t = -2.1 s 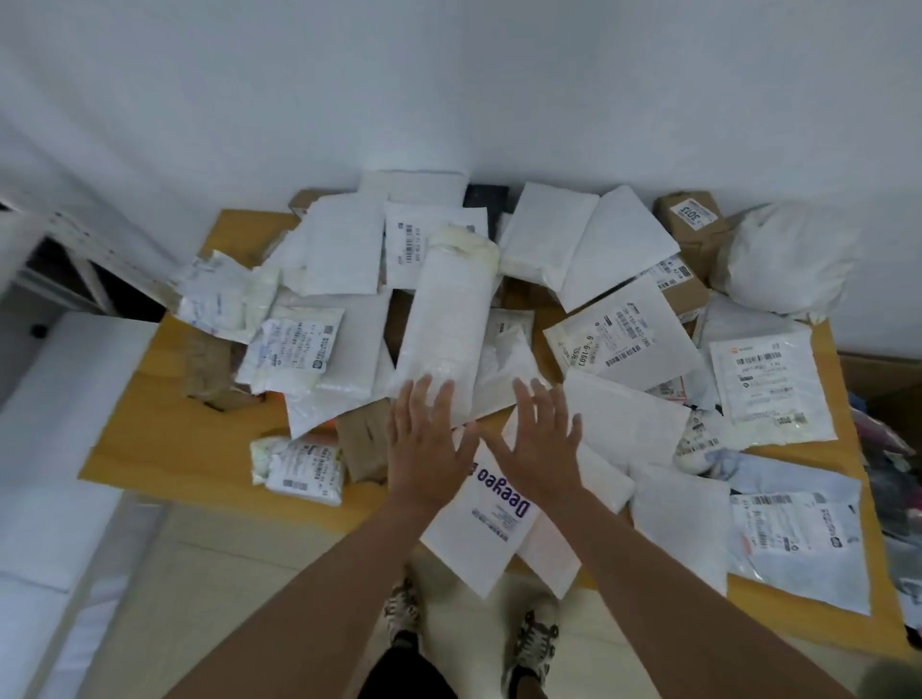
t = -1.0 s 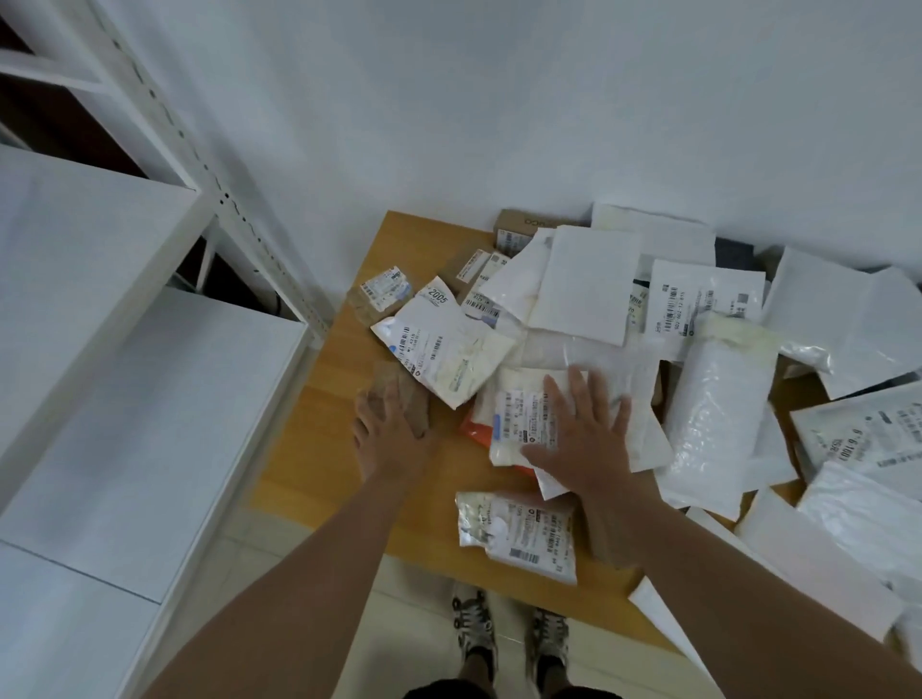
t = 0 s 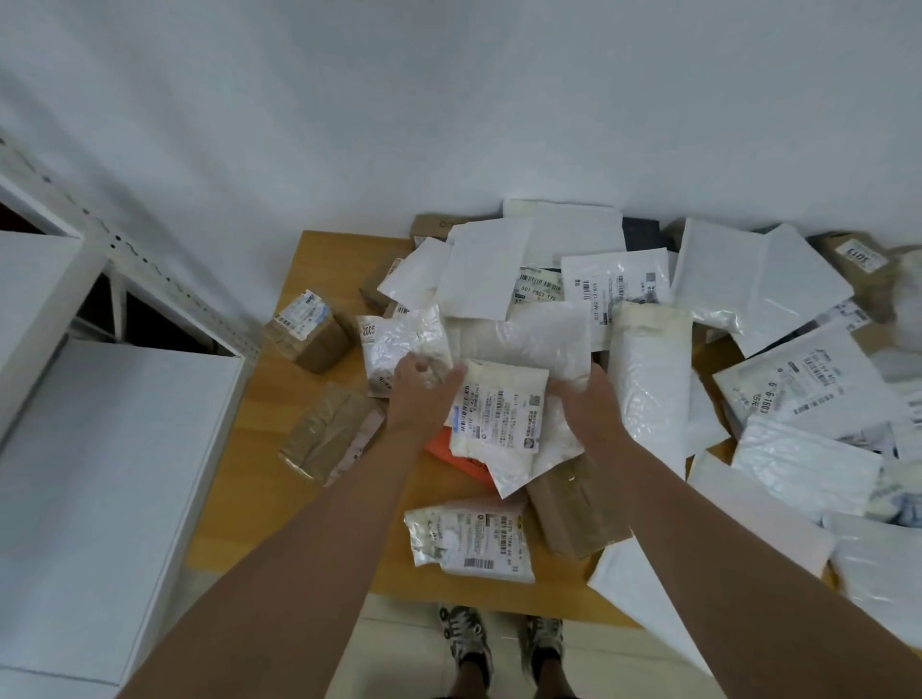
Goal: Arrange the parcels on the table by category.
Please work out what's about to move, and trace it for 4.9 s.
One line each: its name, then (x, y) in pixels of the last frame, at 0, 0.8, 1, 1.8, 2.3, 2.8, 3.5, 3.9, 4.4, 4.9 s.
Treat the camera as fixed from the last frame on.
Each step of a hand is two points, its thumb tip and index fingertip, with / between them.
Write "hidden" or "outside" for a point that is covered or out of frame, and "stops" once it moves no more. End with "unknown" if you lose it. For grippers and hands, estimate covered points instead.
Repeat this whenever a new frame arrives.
small cube cardboard box with label: (310, 330) (310, 330) (310, 330) (310, 330) (310, 330) (310, 330) (303, 328) (308, 323) (337, 310) (323, 268)
tape-wrapped cardboard box: (333, 435) (333, 435) (333, 435) (333, 435) (333, 435) (359, 426) (319, 465) stops
plain brown cardboard box: (576, 506) (576, 506) (576, 506) (573, 496) (569, 470) (430, 361) (356, 381) stops
small white pouch with blue-marked label: (498, 411) (427, 480) (427, 480) (420, 483) (420, 466) (426, 482) stops
white pouch marked 2005: (405, 346) (564, 315) (642, 333) (678, 367) (678, 367) (678, 367) (678, 367) (678, 367) (678, 367) hidden
large white bubble mailer: (530, 350) (733, 334) (819, 391) (796, 458) (796, 458) (796, 458) hidden hidden hidden hidden
plain white padded envelope: (483, 268) (483, 268) (483, 268) (483, 268) (483, 268) (483, 268) (483, 268) (491, 253) (527, 257) (521, 264)
small white bubble envelope: (415, 275) (415, 275) (415, 275) (415, 275) (415, 275) (415, 275) (415, 275) (432, 282) (456, 306) (464, 301)
left hand: (465, 360)/(433, 364) (709, 351)/(661, 304) (810, 408)/(777, 360) (493, 421)/(446, 404) (474, 470)/(428, 437) (386, 450)/(324, 410) (300, 354)/(265, 313) (330, 325)/(303, 300) (347, 314)/(317, 281) (320, 287)/(317, 256)
right hand: (547, 376)/(562, 372) (759, 359)/(710, 350) (852, 420)/(826, 397) (572, 473)/(596, 423) (540, 443)/(572, 398) (427, 348)/(463, 299) (335, 321)/(371, 290) (404, 306)/(440, 253) (417, 260)/(437, 235) (315, 256)/(341, 251)

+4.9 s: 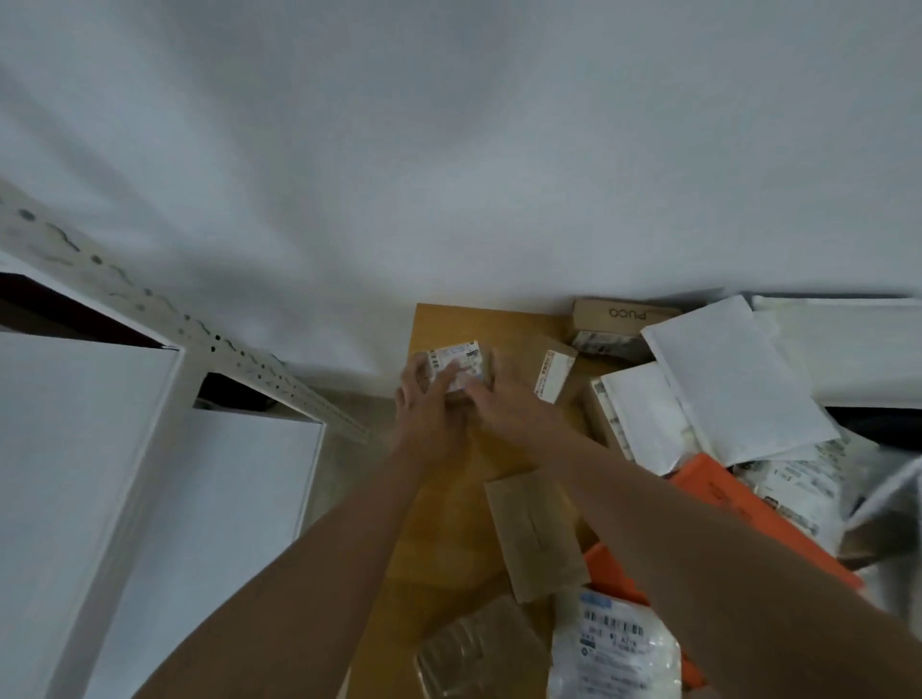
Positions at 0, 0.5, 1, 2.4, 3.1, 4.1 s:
small cube cardboard box with label: (457, 370) (443, 363) (435, 318) (421, 315) stops
plain brown cardboard box: (534, 533) (534, 533) (534, 533) (534, 533) (534, 533) (519, 440)
small narrow cardboard box: (547, 372) (547, 372) (547, 372) (450, 408) (424, 421) (416, 411)
left hand: (461, 403)/(453, 360) (420, 389)/(403, 339) (409, 321)/(402, 312) (426, 395)/(427, 403) (434, 429)/(417, 426) (415, 422)/(376, 392)
right hand: (465, 374)/(484, 355) (456, 391)/(469, 376) (451, 326)/(451, 335) (422, 445)/(471, 379) (441, 430)/(431, 425) (511, 420)/(568, 379)

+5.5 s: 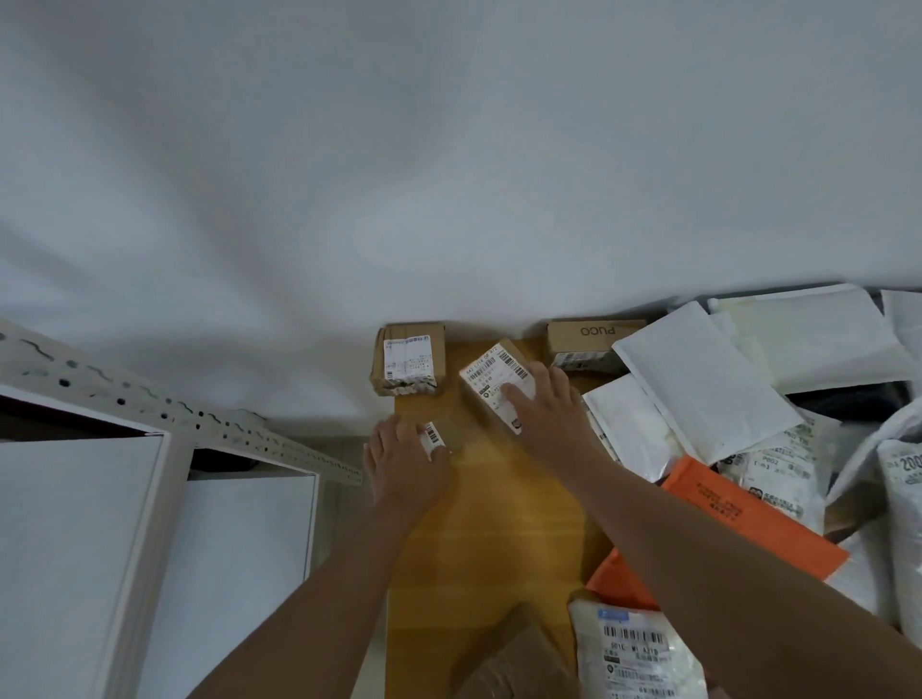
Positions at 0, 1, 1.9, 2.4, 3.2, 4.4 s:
plain brown cardboard box: (503, 383) (493, 368) (496, 353) stops
larger cardboard box with split seam: hidden hidden (604, 440) (615, 428) (596, 475) (550, 500)
plain white padded envelope: (706, 382) (706, 382) (690, 361) (708, 367) (561, 547) (561, 547)
small white bubble envelope: (631, 425) (631, 425) (634, 416) (723, 427) (764, 489) (764, 489)
left hand: (438, 447)/(416, 422) (432, 403)/(419, 371) (617, 442)/(586, 383) (620, 467)/(599, 393) (575, 487)/(576, 411) (546, 545)/(535, 453)
right hand: (507, 431)/(510, 388) (513, 416)/(490, 368) (614, 393)/(673, 339) (697, 400)/(701, 331) (594, 437)/(604, 403) (601, 351)/(601, 315)

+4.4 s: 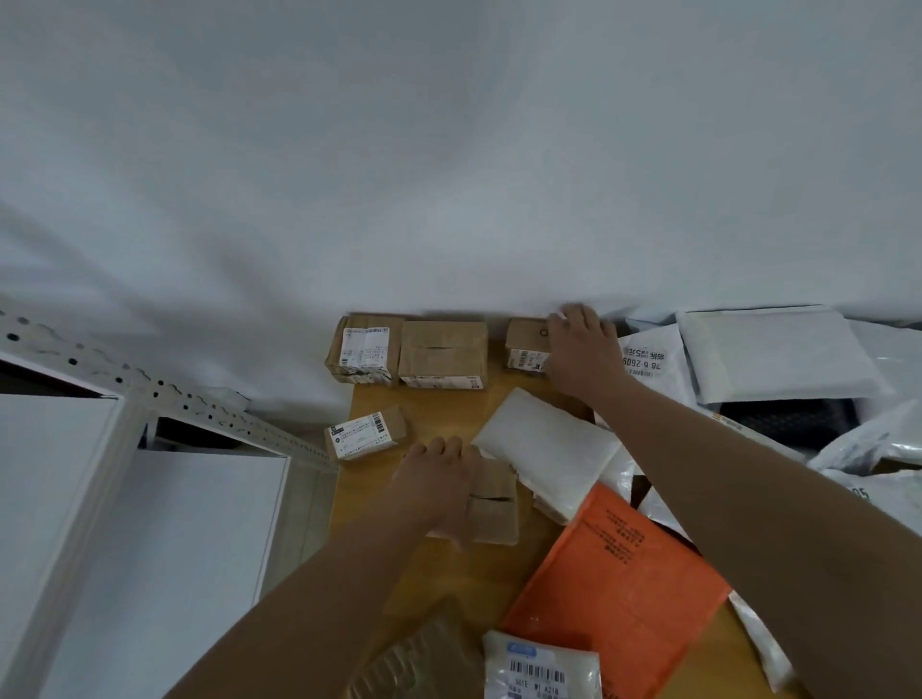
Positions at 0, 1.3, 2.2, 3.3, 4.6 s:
PUCO cardboard box: (542, 343) (544, 436) (544, 436) (539, 433) (363, 324)
larger cardboard box with split seam: (480, 500) (561, 327) (566, 352) (540, 345) (540, 345)
left hand: (467, 543)/(473, 453) (575, 368)/(533, 269) (536, 353)/(521, 321) (513, 438)/(496, 414) (321, 341)/(315, 327)
right hand: (552, 359)/(556, 324) (589, 379)/(579, 379) (587, 366)/(611, 349) (575, 439)/(567, 408) (400, 332)/(416, 316)

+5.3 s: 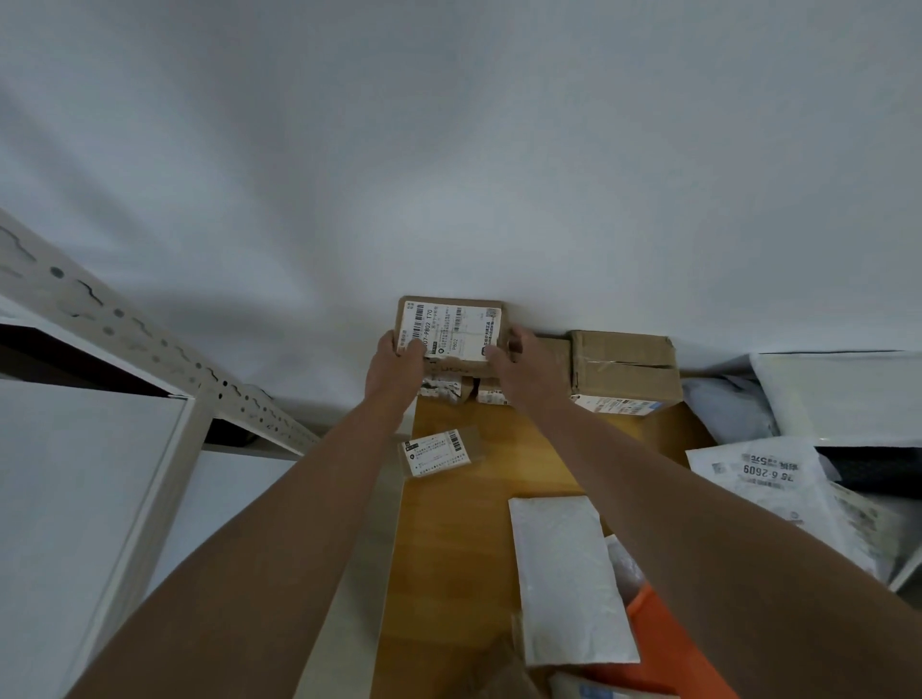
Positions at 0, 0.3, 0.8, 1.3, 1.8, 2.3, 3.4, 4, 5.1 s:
tape-wrapped cardboard box: (493, 674) (493, 674) (493, 674) (493, 674) (493, 674) (493, 674) (493, 674) (493, 674) outside
small narrow cardboard box: (439, 453) (439, 453) (446, 457) (450, 425) (476, 329) (485, 338) (454, 434) stops
PUCO cardboard box: (451, 334) (451, 333) (453, 337) (453, 337) (419, 324) (421, 331) (448, 331) stops
orange mailer: (666, 651) (666, 651) (666, 651) (666, 651) (666, 651) (666, 651) (666, 651) (663, 595) (596, 520)
plain white padded envelope: (572, 579) (572, 579) (572, 579) (572, 579) (572, 579) (572, 579) (572, 579) (559, 570) (548, 595)
left hand: (415, 344)/(411, 334) (414, 342)/(406, 348) (410, 432)/(419, 449) (374, 374)/(388, 393) (393, 310)/(406, 329) (394, 323)/(405, 330) (426, 462)/(411, 450) (570, 575)/(540, 530) outside/(483, 619)
right hand: (491, 344)/(498, 331) (496, 348)/(523, 334) (471, 463)/(466, 427) (465, 423)/(474, 407) (502, 304)/(489, 322) (515, 309)/(499, 323) (475, 459)/(478, 471) (666, 624)/(739, 580) (642, 639)/(645, 592)

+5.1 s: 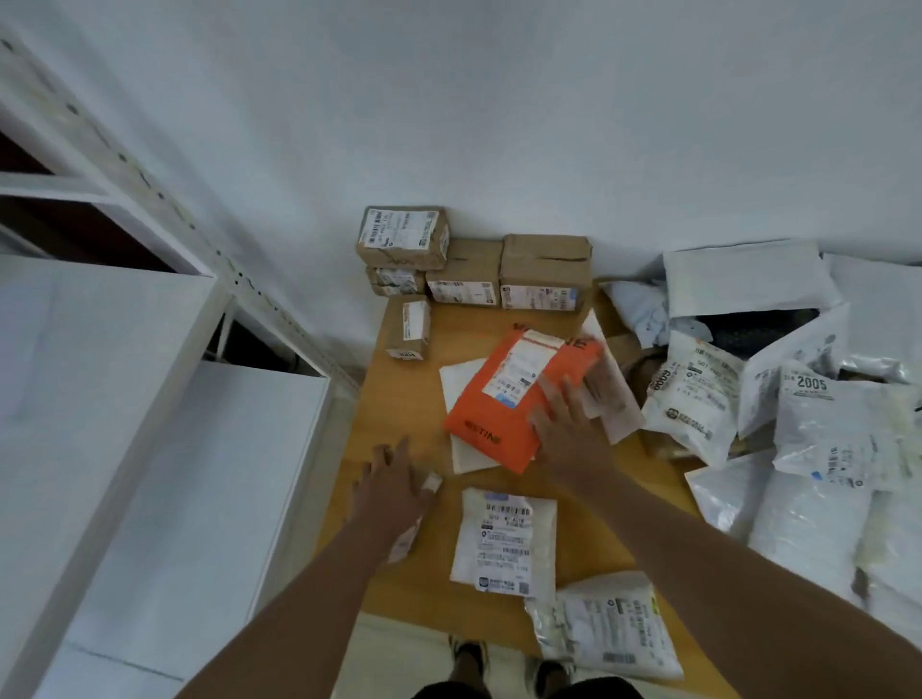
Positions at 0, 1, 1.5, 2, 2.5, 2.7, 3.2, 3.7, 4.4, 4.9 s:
tape-wrapped cardboard box: (403, 512) (389, 465) (389, 465) (393, 455) (379, 431) (387, 428) (435, 322) (492, 242) (478, 227) (477, 227)
orange mailer: (521, 393) (501, 399) stops
small white pouch with blue-marked label: (504, 542) (487, 539) (478, 554) (492, 562) stops
crumpled white labelled pouch: (605, 624) (570, 612) (578, 505) (587, 512) stops
left hand: (436, 487)/(404, 434) (548, 540)/(538, 499) (530, 543)/(520, 504) (419, 463)/(383, 425) (361, 426)/(359, 411) (369, 424)/(362, 403) (384, 319)/(398, 331) (456, 256)/(460, 257) (451, 268)/(449, 253) (421, 337)/(388, 309)
right hand: (526, 456)/(531, 422) (560, 611)/(591, 568) (576, 495)/(608, 484) (490, 470)/(502, 443) (373, 462)/(386, 440) (380, 451)/(410, 422) (444, 320)/(473, 313) (499, 232)/(520, 238) (500, 247)/(523, 229) (498, 310)/(519, 286)

